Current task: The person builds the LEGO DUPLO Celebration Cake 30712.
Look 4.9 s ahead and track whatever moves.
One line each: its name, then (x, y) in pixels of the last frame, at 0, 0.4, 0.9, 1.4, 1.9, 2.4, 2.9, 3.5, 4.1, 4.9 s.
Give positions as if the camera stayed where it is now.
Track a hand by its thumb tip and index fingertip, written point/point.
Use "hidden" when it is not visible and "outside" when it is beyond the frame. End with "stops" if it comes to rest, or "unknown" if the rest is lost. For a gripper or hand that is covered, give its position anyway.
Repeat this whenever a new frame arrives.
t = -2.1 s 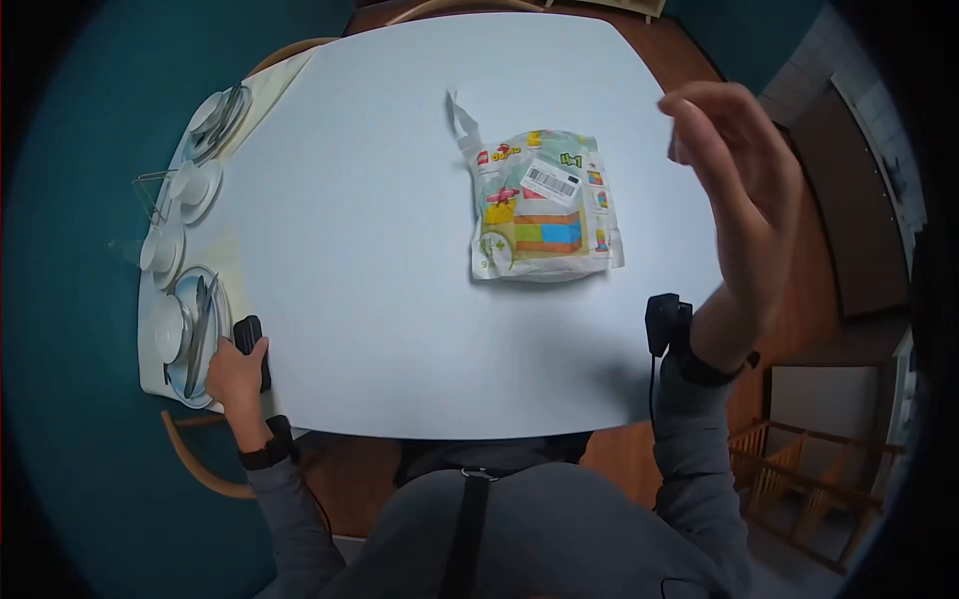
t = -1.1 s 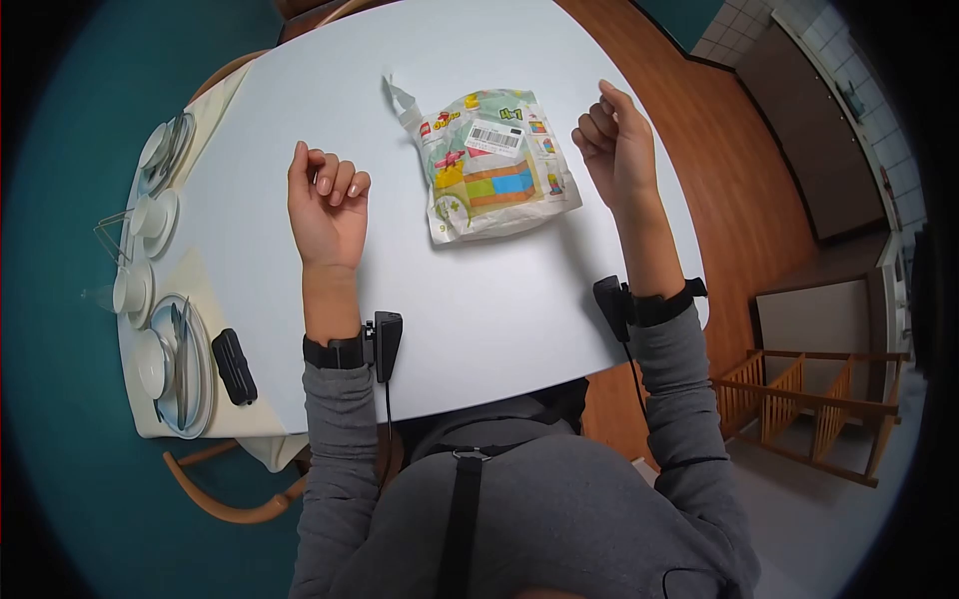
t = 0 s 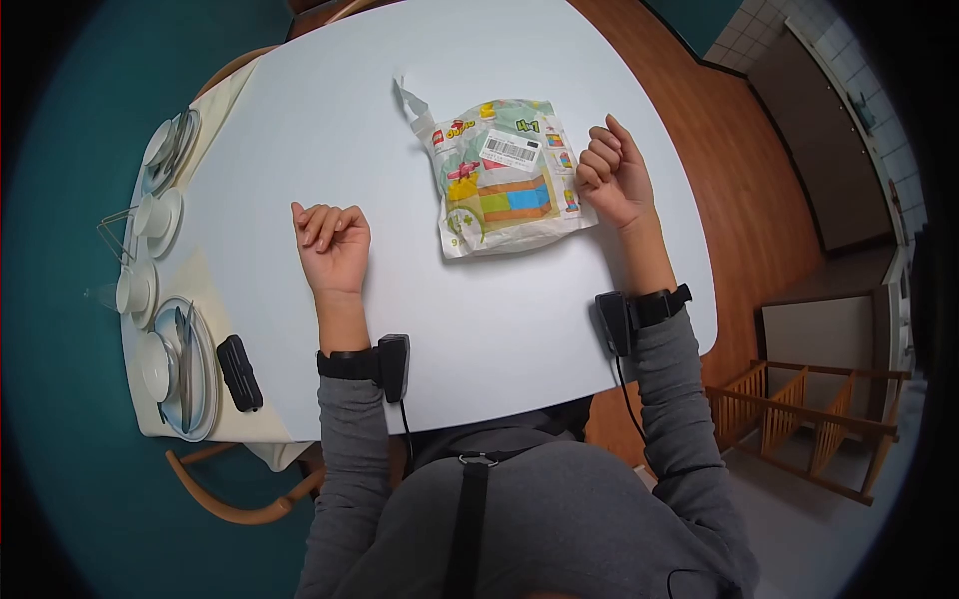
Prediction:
left hand: (292, 199)/(297, 223) (285, 199)/(293, 226) (275, 205)/(278, 227) (275, 203)/(271, 209) (262, 209)/(279, 204) (272, 207)/(296, 227) (299, 248)/(307, 252) (313, 211)/(321, 253) (500, 199)/(472, 220) (516, 249)/(489, 257)
right hand: (611, 115)/(619, 146) (627, 115)/(629, 156) (644, 118)/(652, 163) (636, 118)/(651, 158) (648, 119)/(651, 157) (656, 133)/(650, 155) (661, 154)/(653, 170) (659, 163)/(651, 178) (657, 164)/(652, 182) (649, 166)/(650, 187)

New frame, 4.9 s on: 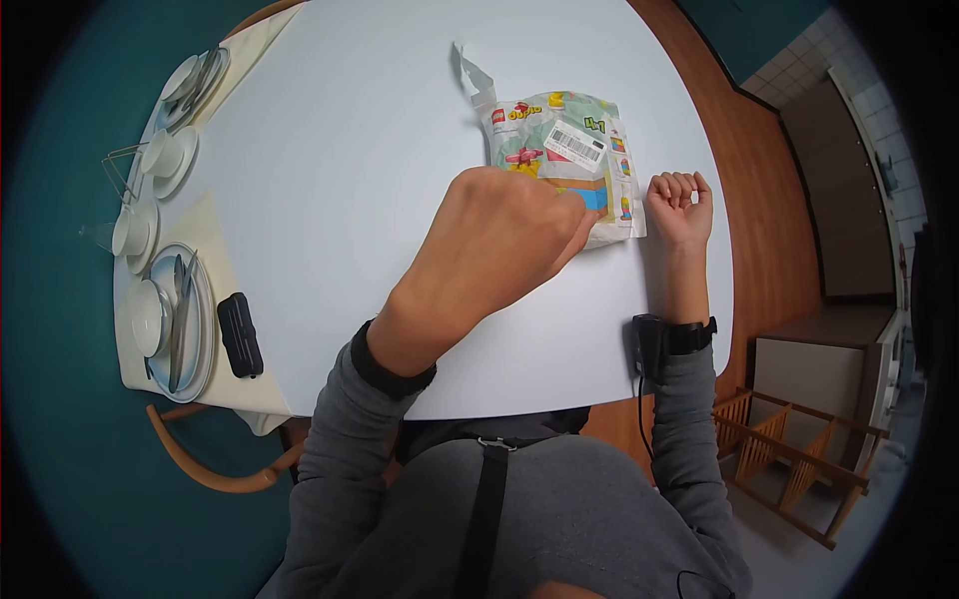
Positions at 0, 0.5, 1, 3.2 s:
left hand: (573, 220)/(542, 223) (608, 252)/(558, 255) (313, 81)/(306, 140) (376, 172)/(383, 177)
right hand: (695, 168)/(693, 189) (669, 155)/(674, 177) (668, 154)/(674, 175) (660, 149)/(666, 169)

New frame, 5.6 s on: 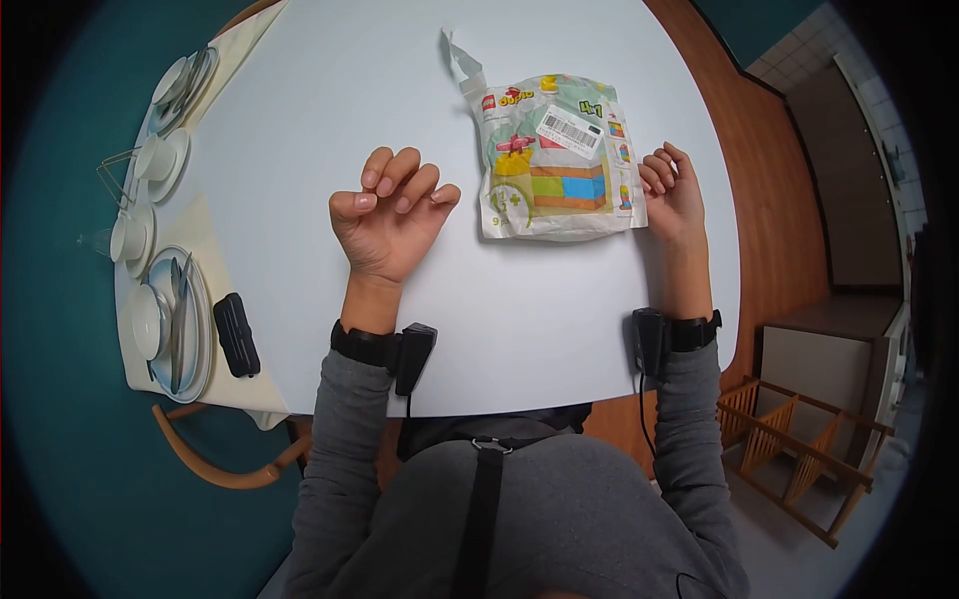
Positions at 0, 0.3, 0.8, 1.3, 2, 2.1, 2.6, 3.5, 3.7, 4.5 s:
LEGO DUPLO packaging bag: (559, 159) (559, 159) (559, 159) (559, 159) (559, 159) (559, 159) (561, 162) (567, 163) (571, 160) (609, 165)
left hand: (368, 201)/(365, 190) (372, 202)/(367, 180) (398, 190)/(369, 173) (414, 184)/(381, 167) (505, 247)/(510, 151) (499, 243)/(503, 160) (475, 227)/(479, 230) (456, 189)/(446, 207) (461, 190)/(446, 203) (459, 146)/(454, 139)
right hand: (665, 140)/(671, 161) (664, 140)/(671, 161) (665, 140)/(671, 161) (665, 139)/(670, 160) (643, 117)/(640, 130) (632, 134)/(635, 142) (632, 193)/(645, 213) (657, 182)/(683, 201) (669, 168)/(697, 191) (731, 152)/(753, 210)

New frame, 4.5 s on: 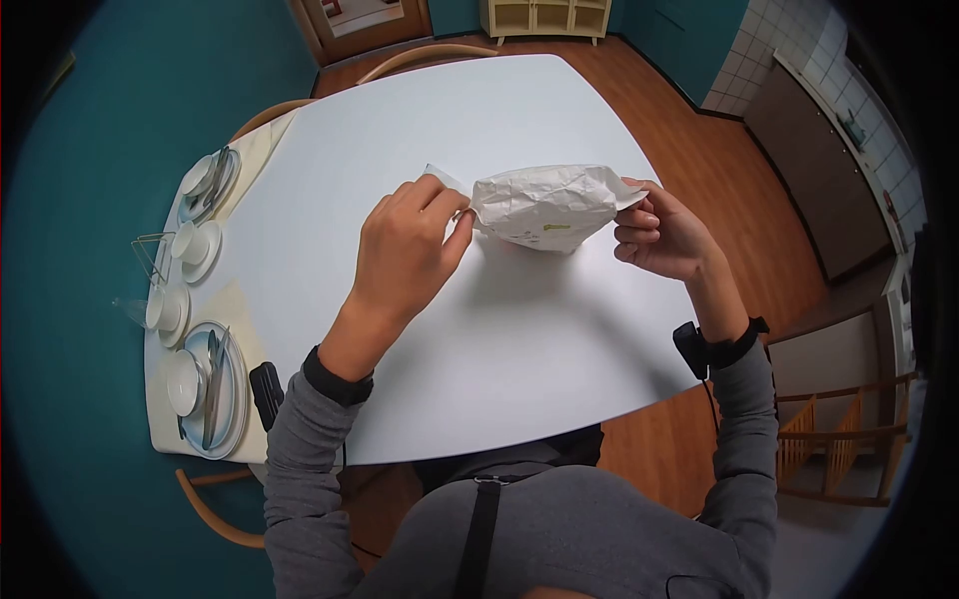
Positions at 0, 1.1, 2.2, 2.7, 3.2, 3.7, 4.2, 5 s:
LEGO DUPLO packaging bag: (547, 205) (327, 191) (324, 273) (319, 266) (345, 252) (382, 235) (438, 197) (405, 204)
folded instruction leaflet: hidden (528, 204) (506, 216) (569, 152) (598, 137) (572, 151) (564, 163) (617, 138)
left hand: (462, 210)/(459, 206) (236, 282)/(230, 274) (355, 329)/(370, 285) (448, 248)/(406, 202) (404, 280)/(354, 235) (407, 314)/(396, 254) (456, 263)/(454, 213) (598, 235)/(587, 177)
right hand: (628, 174)/(655, 203) (399, 232)/(425, 254) (528, 217)/(536, 209) (590, 130)/(595, 138) (628, 117)/(627, 127) (600, 129)/(604, 139) (596, 134)/(593, 143) (649, 115)/(642, 120)

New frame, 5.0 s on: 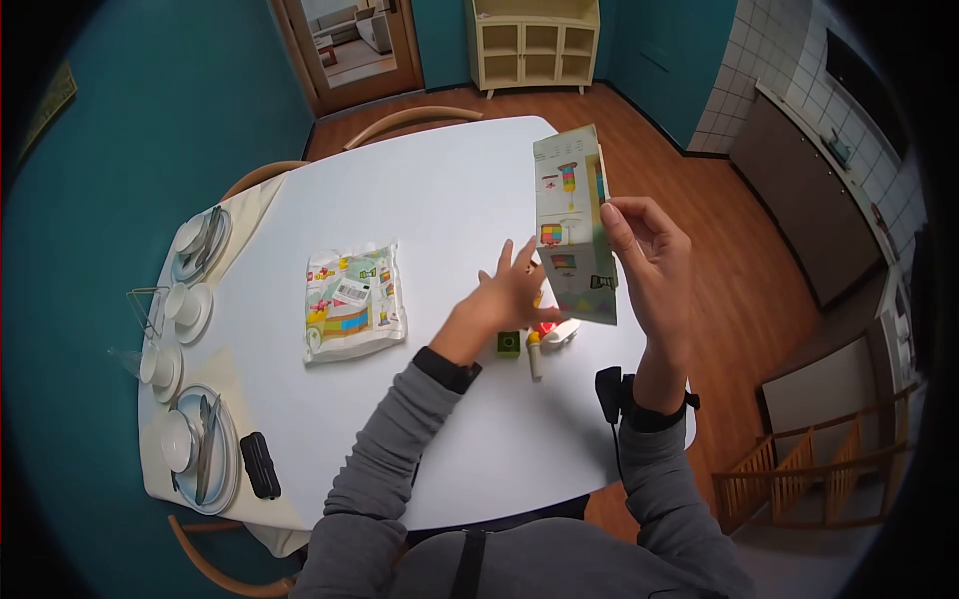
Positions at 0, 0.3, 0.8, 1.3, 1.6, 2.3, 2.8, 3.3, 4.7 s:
folded instruction leaflet: (575, 225) (613, 214) (601, 223) (590, 231) (540, 257) (498, 259) (488, 268) (514, 288) (528, 285)
coral flower piece: (454, 336) (452, 334) (441, 338) (424, 342) (409, 346) stops
green square brick: (508, 343) (508, 349) (480, 425) stops
brown rectangular plate: hidden (530, 273) (518, 299) (506, 306) (506, 306) hidden hidden hidden hidden
left hand: (562, 321)/(554, 255) (572, 338)/(547, 276) (542, 386)/(530, 298) (519, 369)/(503, 270) (560, 345)/(487, 220) (448, 265)/(455, 218) (445, 253)/(456, 225) (484, 266)/(398, 195) (400, 245)/(390, 243)
right hand: (604, 207)/(600, 208) (649, 196)/(640, 199) (638, 206)/(630, 203) (614, 225)/(616, 208) (561, 264)/(565, 231) (554, 264)/(568, 215) (548, 273)/(552, 254) (530, 289)/(566, 287) (582, 236)/(589, 235)

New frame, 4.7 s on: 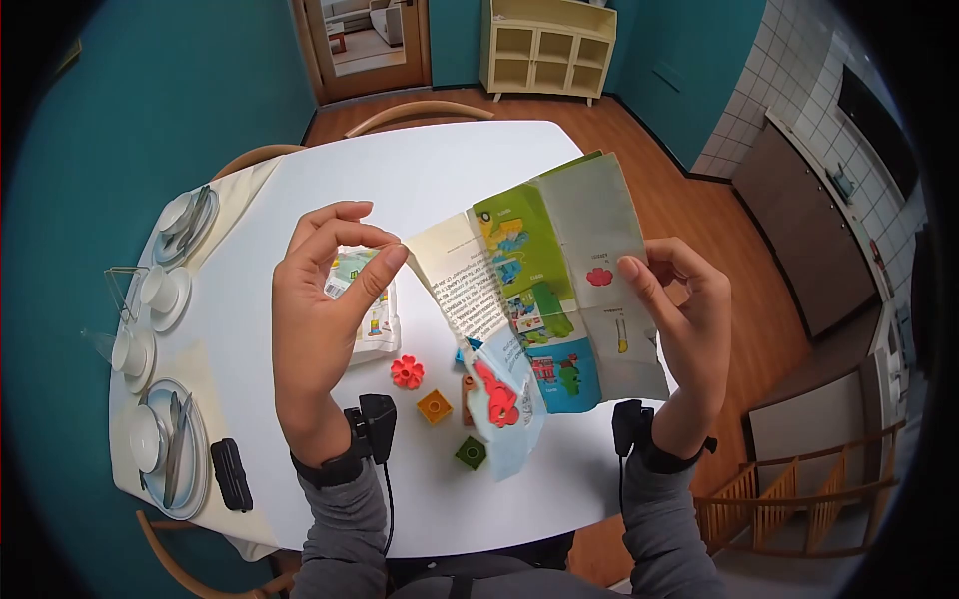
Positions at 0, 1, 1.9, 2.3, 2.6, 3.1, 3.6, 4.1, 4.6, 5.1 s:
folded instruction leaflet: (547, 307) (564, 287) (527, 287) (542, 294) (542, 295) (597, 321) (498, 325) (500, 272) (495, 201) (507, 246)
left hand: (402, 247)/(389, 244) (506, 329)/(528, 300) (543, 369)/(539, 350) (523, 347)/(507, 330) (497, 300)/(493, 311) (419, 245)/(594, 268) (319, 227)/(433, 200) (351, 223)/(386, 201) (410, 179)/(422, 170) (433, 267)/(438, 267)
right hand: (619, 258)/(623, 256) (608, 262)/(614, 257) (587, 279)/(596, 274) (609, 269)/(619, 263) (602, 275)/(607, 266) (680, 300)/(693, 276) (624, 427)/(640, 422) (636, 286)/(627, 263) (584, 187)/(574, 178) (589, 250)/(575, 245)

